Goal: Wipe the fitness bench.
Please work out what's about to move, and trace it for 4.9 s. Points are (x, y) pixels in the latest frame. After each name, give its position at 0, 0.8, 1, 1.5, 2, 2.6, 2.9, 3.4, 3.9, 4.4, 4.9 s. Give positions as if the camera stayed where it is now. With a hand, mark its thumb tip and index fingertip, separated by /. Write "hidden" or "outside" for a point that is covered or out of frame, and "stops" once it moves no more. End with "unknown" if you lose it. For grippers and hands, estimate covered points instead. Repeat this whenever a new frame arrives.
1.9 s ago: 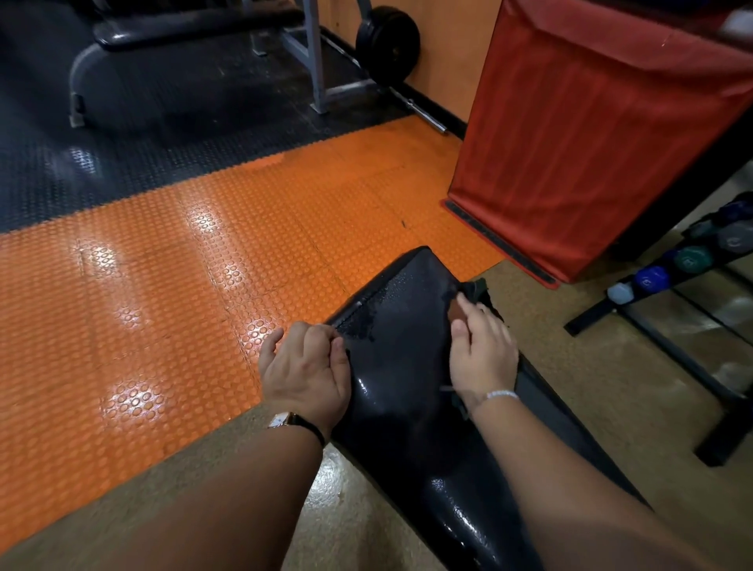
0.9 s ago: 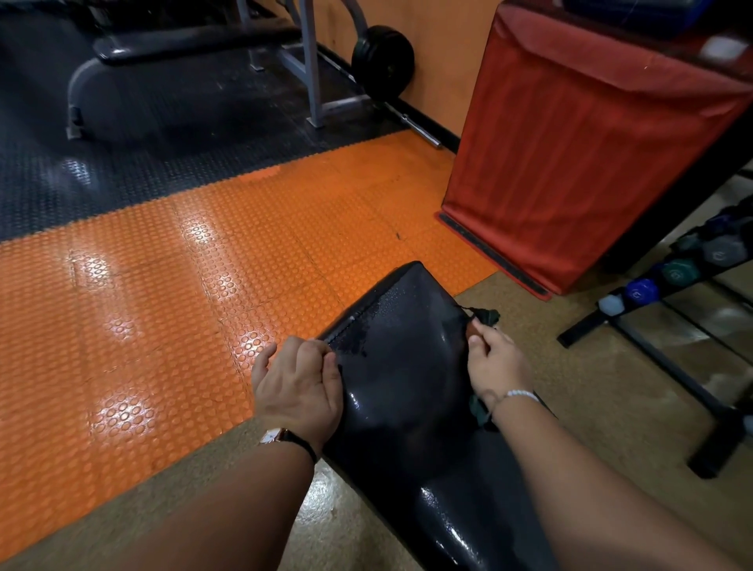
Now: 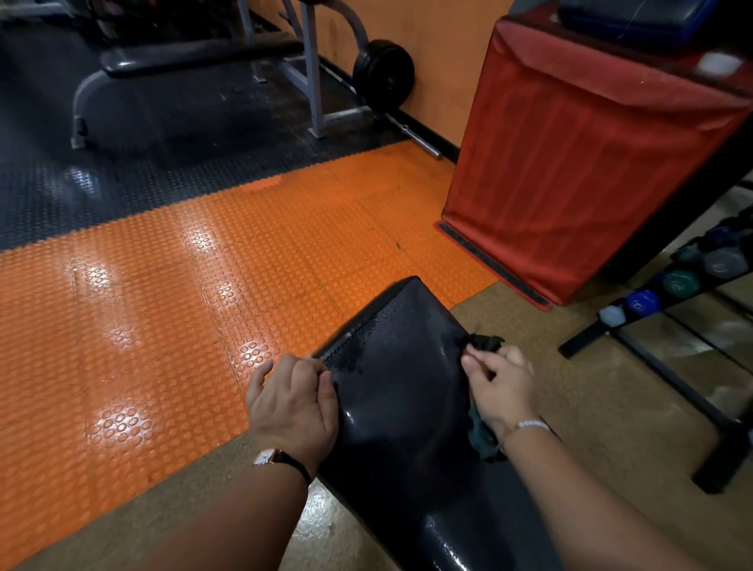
dark rag with orange patch: (482, 371) (461, 364) (461, 361) (459, 365) (462, 353) (441, 349) (438, 336) (435, 343) (436, 334) (421, 312) (429, 331)
right hand: (467, 354)/(467, 345) (441, 335)/(439, 325) (442, 318)/(441, 311) (440, 331)/(434, 324) (443, 317)/(439, 313) (418, 316)/(412, 310) (420, 289)/(412, 286) (410, 307)/(404, 303) (418, 290)/(409, 284) (399, 297)/(391, 293) (410, 318)/(400, 311)

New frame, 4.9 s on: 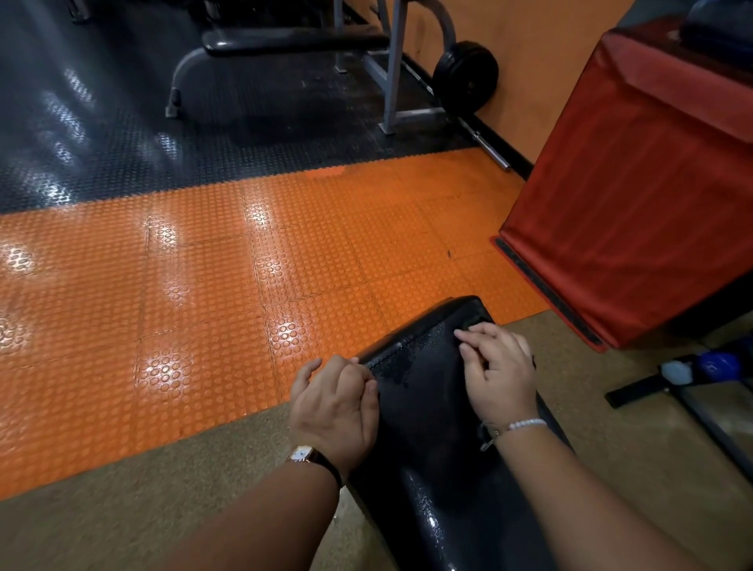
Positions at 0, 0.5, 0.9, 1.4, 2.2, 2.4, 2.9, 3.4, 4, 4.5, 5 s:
dark rag with orange patch: (485, 359) (490, 330) (508, 357) (481, 373) (500, 382) (458, 435) (431, 499) (441, 540) (377, 464) (345, 436) (452, 565)
left hand: (363, 376)/(365, 382) (364, 375)/(364, 380) (363, 374)/(363, 380) (364, 375)/(365, 379) (364, 375)/(362, 378) (364, 375)/(362, 377) (365, 371)/(364, 378) (353, 372)/(353, 383) (344, 354)/(356, 374) (261, 427)/(292, 405) (237, 463)/(276, 453)
right hand: (466, 341)/(456, 331) (477, 330)/(508, 302) (500, 352)/(506, 338) (464, 361)/(466, 342) (489, 376)/(492, 355) (440, 438)/(435, 412) (417, 503)/(415, 464) (424, 538)/(429, 490) (359, 458)/(365, 420) (320, 447)/(311, 419) outside

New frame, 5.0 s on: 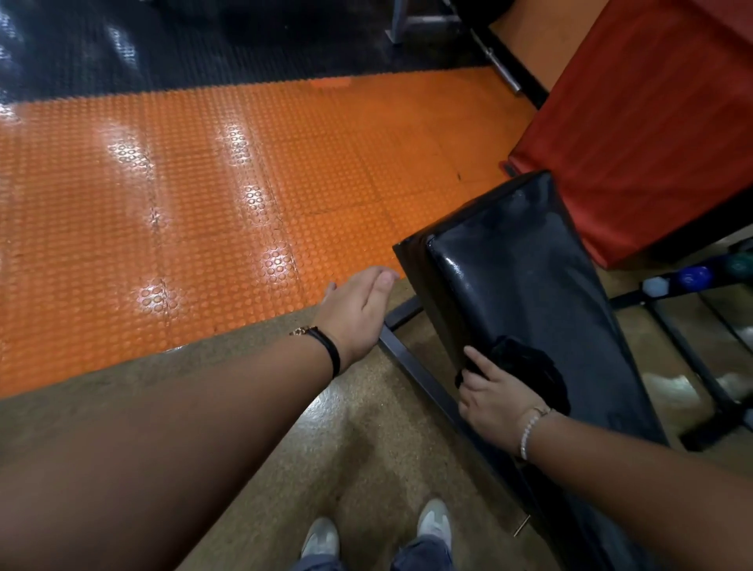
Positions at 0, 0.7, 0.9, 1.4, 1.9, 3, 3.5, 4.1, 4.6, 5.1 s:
dark rag with orange patch: (518, 374) (556, 453) (517, 378) (578, 501) (513, 358) (476, 295) (450, 251) (494, 275) (496, 263) (472, 245)
left hand: (387, 269)/(401, 275) (429, 264)/(421, 229) (440, 237)/(427, 225) (437, 237)/(423, 226) (440, 240)/(426, 231) (441, 239)/(431, 236) (414, 249)/(423, 243) (425, 244)/(429, 231) (432, 236)/(425, 233) (433, 237)/(426, 237)
right hand: (494, 412)/(501, 406) (522, 483)/(514, 462) (474, 402)/(472, 394) (531, 519)/(513, 493) (464, 377)/(458, 370) (453, 293)/(449, 263) (435, 240)/(437, 215) (483, 268)/(477, 240) (481, 247)/(479, 232) (458, 233)/(454, 213)

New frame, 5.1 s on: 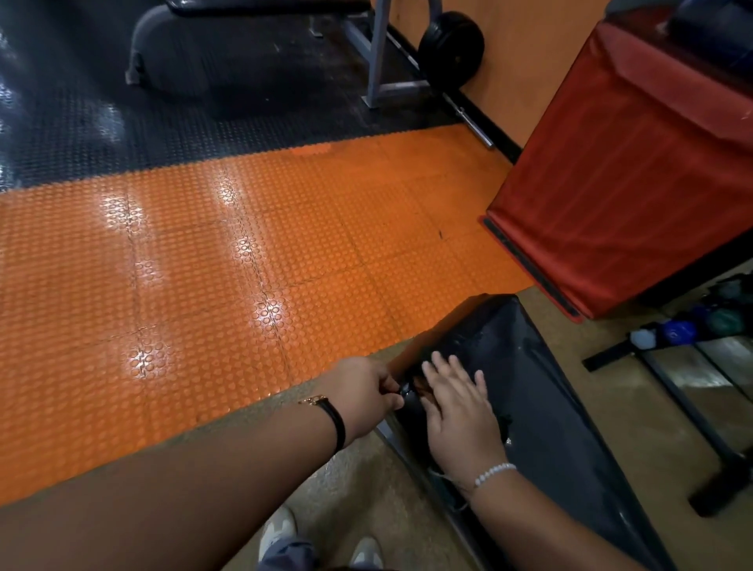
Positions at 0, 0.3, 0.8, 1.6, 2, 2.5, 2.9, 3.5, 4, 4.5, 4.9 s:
dark rag with orange patch: (441, 400) (478, 398) (478, 388) (497, 352) (481, 334) (447, 350) (467, 341) (450, 352) (455, 345) (442, 348) (461, 337)
left hand: (400, 393)/(395, 390) (401, 394)/(394, 388) (401, 397)/(396, 391) (403, 397)/(395, 393) (401, 394)/(395, 389) (404, 393)/(398, 382) (403, 392)/(396, 382) (433, 317)/(439, 291) (465, 351)/(445, 311) (449, 355)/(438, 320) (478, 350)/(462, 306)
right hand: (425, 391)/(422, 359) (465, 384)/(465, 355) (472, 358)/(479, 329) (488, 329)/(490, 305) (471, 332)/(461, 321) (434, 358)/(424, 353) (412, 333)/(422, 339) (448, 308)/(422, 297) (507, 280)/(505, 296) (505, 283)/(502, 293) (507, 282)/(502, 291)

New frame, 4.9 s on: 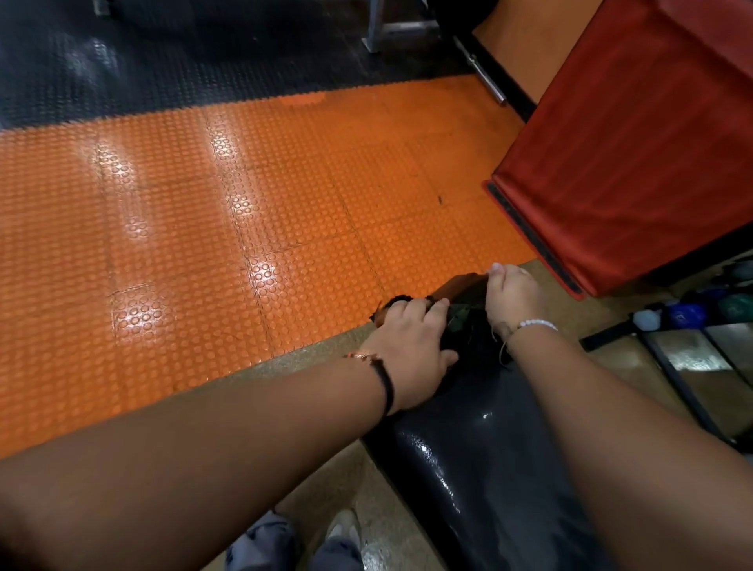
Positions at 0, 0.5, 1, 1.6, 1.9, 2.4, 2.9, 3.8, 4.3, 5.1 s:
dark rag with orange patch: (438, 327) (426, 326) (361, 378) (357, 401) (367, 374) (381, 360) (464, 320) (500, 289) (475, 272) (464, 278)
left hand: (456, 345)/(442, 290) (452, 335)/(424, 297) (374, 383)/(356, 361) (372, 408)/(336, 384) (375, 368)/(346, 360) (387, 366)/(361, 349) (439, 346)/(442, 286) (392, 347)/(396, 345) (390, 347)/(399, 346) (452, 257)/(443, 260)
right hand: (500, 262)/(495, 270) (502, 261)/(494, 270) (503, 259)/(500, 270) (501, 260)/(505, 272) (501, 260)/(502, 272) (464, 271)/(470, 257) (519, 316)/(501, 268) (504, 270)/(493, 293) (477, 267)/(481, 267) (453, 244)/(458, 225)

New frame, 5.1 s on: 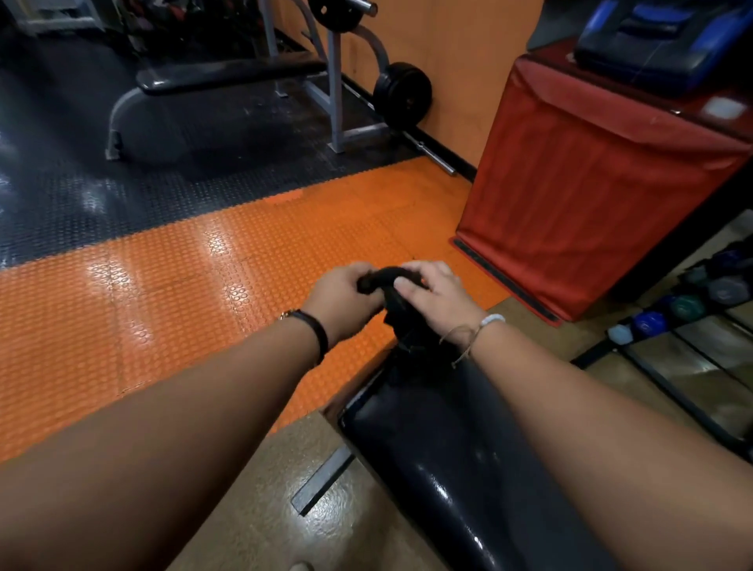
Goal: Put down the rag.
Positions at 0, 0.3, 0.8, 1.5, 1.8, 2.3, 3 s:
dark rag with orange patch: (402, 306) (422, 296) (654, 489) outside outside outside outside
left hand: (388, 292)/(383, 295) (434, 227)/(421, 262) (627, 479)/(641, 446) outside outside outside outside
right hand: (390, 284)/(396, 272) (445, 311)/(453, 286) (741, 535)/(743, 495) outside outside unknown

